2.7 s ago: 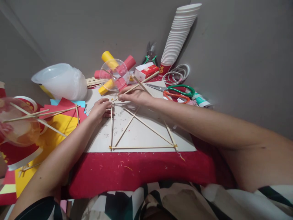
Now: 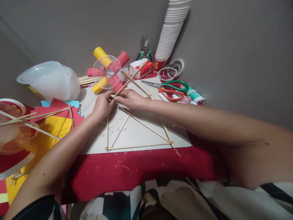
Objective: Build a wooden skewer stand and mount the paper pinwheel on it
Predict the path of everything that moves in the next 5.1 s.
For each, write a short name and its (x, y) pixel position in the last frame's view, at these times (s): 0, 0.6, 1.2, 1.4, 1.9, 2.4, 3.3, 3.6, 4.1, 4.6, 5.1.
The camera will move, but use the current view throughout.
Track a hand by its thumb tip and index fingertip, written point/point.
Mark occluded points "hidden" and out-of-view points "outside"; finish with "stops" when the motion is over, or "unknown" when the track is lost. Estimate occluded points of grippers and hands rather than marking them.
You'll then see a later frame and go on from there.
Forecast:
wooden skewer stand: (136, 123) (134, 120) (136, 122) (134, 121) (134, 120) (132, 120) (133, 117) (133, 116) (134, 116) (134, 117) (133, 111)
single wooden skewer: (128, 81) (128, 78) (128, 76) (128, 75) (127, 72) (127, 75) (125, 70) (120, 64) (127, 75) (127, 81) (122, 70)
left hand: (113, 100)/(117, 95) (113, 100)/(116, 99) (113, 99)/(116, 97) (114, 99)/(117, 98) (113, 99)/(116, 100) (113, 98)/(116, 102) (112, 95)/(113, 98) (114, 94)/(115, 96) (112, 100)/(112, 102) (109, 102)/(110, 104) (104, 99)/(106, 101)
right hand: (114, 99)/(113, 102) (139, 120)/(139, 122) (147, 133)/(150, 131) (152, 138)/(157, 141) (152, 136)/(158, 141) (131, 134)/(132, 132) (130, 123)/(131, 124) (131, 122)/(129, 122) (134, 121)/(131, 121) (135, 122)/(131, 121) (133, 116)/(130, 116)

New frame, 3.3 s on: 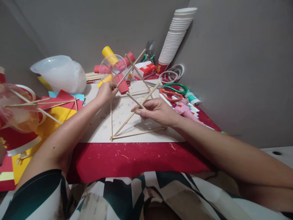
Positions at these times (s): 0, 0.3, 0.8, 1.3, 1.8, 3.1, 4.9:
wooden skewer stand: (135, 111) (135, 110) (136, 111) (135, 112) (134, 106) (128, 108) (133, 111)
single wooden skewer: (131, 68) (126, 62) (132, 73) (131, 79) (127, 68) (124, 82) (130, 74)
pink hot glue gun: (184, 110) (184, 110) (184, 110) (184, 110) (184, 110) (184, 110) (228, 91)
left hand: (116, 90)/(117, 94) (118, 90)/(119, 91) (116, 95)/(115, 98) (113, 97)/(114, 100) (109, 94)/(110, 96) (112, 95)/(112, 99) (114, 93)/(113, 91)
right hand: (133, 113)/(133, 116) (134, 112)/(131, 114) (137, 112)/(133, 113) (138, 113)/(133, 113) (136, 107)/(133, 108) (133, 110)/(134, 114) (209, 104)/(205, 93)

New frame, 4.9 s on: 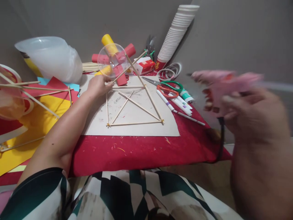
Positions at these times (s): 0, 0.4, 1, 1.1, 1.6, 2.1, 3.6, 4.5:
single wooden skewer: (130, 66) (130, 64) (130, 72) (131, 74) (130, 68) (130, 65) (132, 71) (130, 64)
pink hot glue gun: (224, 87) (161, 91) (122, 84) (121, 83) (117, 82) (116, 81) (121, 82) (188, 108)
left hand: (112, 85)/(111, 83) (113, 85)/(112, 86) (102, 86)/(105, 84) (103, 89)/(105, 87) (105, 91)/(107, 91) (107, 92)/(108, 88) (108, 90)/(109, 83) (118, 80)/(114, 82)
right hand: (208, 97)/(203, 87) (150, 93)/(151, 104) (117, 91)/(124, 98) (116, 90)/(123, 98) (114, 88)/(120, 96) (114, 87)/(118, 93) (118, 88)/(117, 92) (181, 115)/(186, 111)

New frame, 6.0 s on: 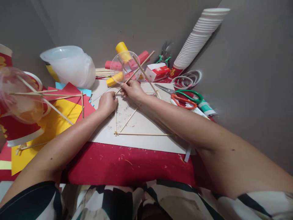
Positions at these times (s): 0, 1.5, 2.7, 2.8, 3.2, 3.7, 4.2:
wooden skewer stand: (140, 113) (140, 113) (141, 112) (141, 113) (144, 112) (148, 111) (151, 114)
red and yellow paper pinwheel: hidden hidden (124, 65) (123, 62) (129, 41) (144, 35) (135, 34)
left hand: (115, 99)/(116, 100) (117, 93)/(112, 81) (117, 60)/(118, 64) (116, 58)/(117, 61) (124, 40)/(124, 42) (141, 36)/(144, 37) (154, 47)/(166, 42)
right hand: (121, 84)/(122, 87) (120, 85)/(123, 87) (143, 107)/(141, 107) (143, 107)/(141, 106) (147, 105)/(147, 105) (156, 110)/(149, 109) (160, 112)/(151, 110)

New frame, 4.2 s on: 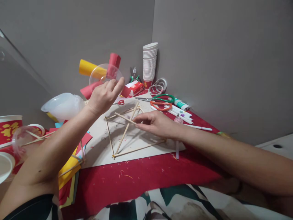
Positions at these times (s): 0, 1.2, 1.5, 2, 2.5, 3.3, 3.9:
red and yellow paper pinwheel: (105, 78) (124, 96) (117, 97) (98, 103) (98, 103) (97, 102) (98, 74)
left hand: (114, 87)/(122, 81) (136, 118)/(146, 110) (122, 120)/(127, 118) (121, 123)/(121, 115) (128, 120)/(131, 117) (129, 119)/(129, 120) (125, 113)/(128, 111)
right hand: (136, 125)/(130, 126) (134, 120)/(125, 118) (136, 120)/(127, 112) (135, 121)/(126, 115) (107, 104)/(109, 103) (87, 100)/(87, 101) (97, 83)/(97, 86)

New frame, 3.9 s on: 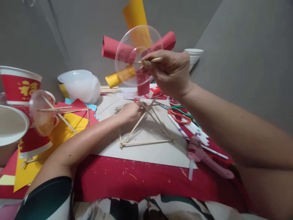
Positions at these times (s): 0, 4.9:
red and yellow paper pinwheel: (138, 56) (158, 101)
left hand: (144, 109)/(147, 109) (144, 99)/(142, 102)
right hand: (144, 64)/(139, 69) (179, 119)/(180, 125)

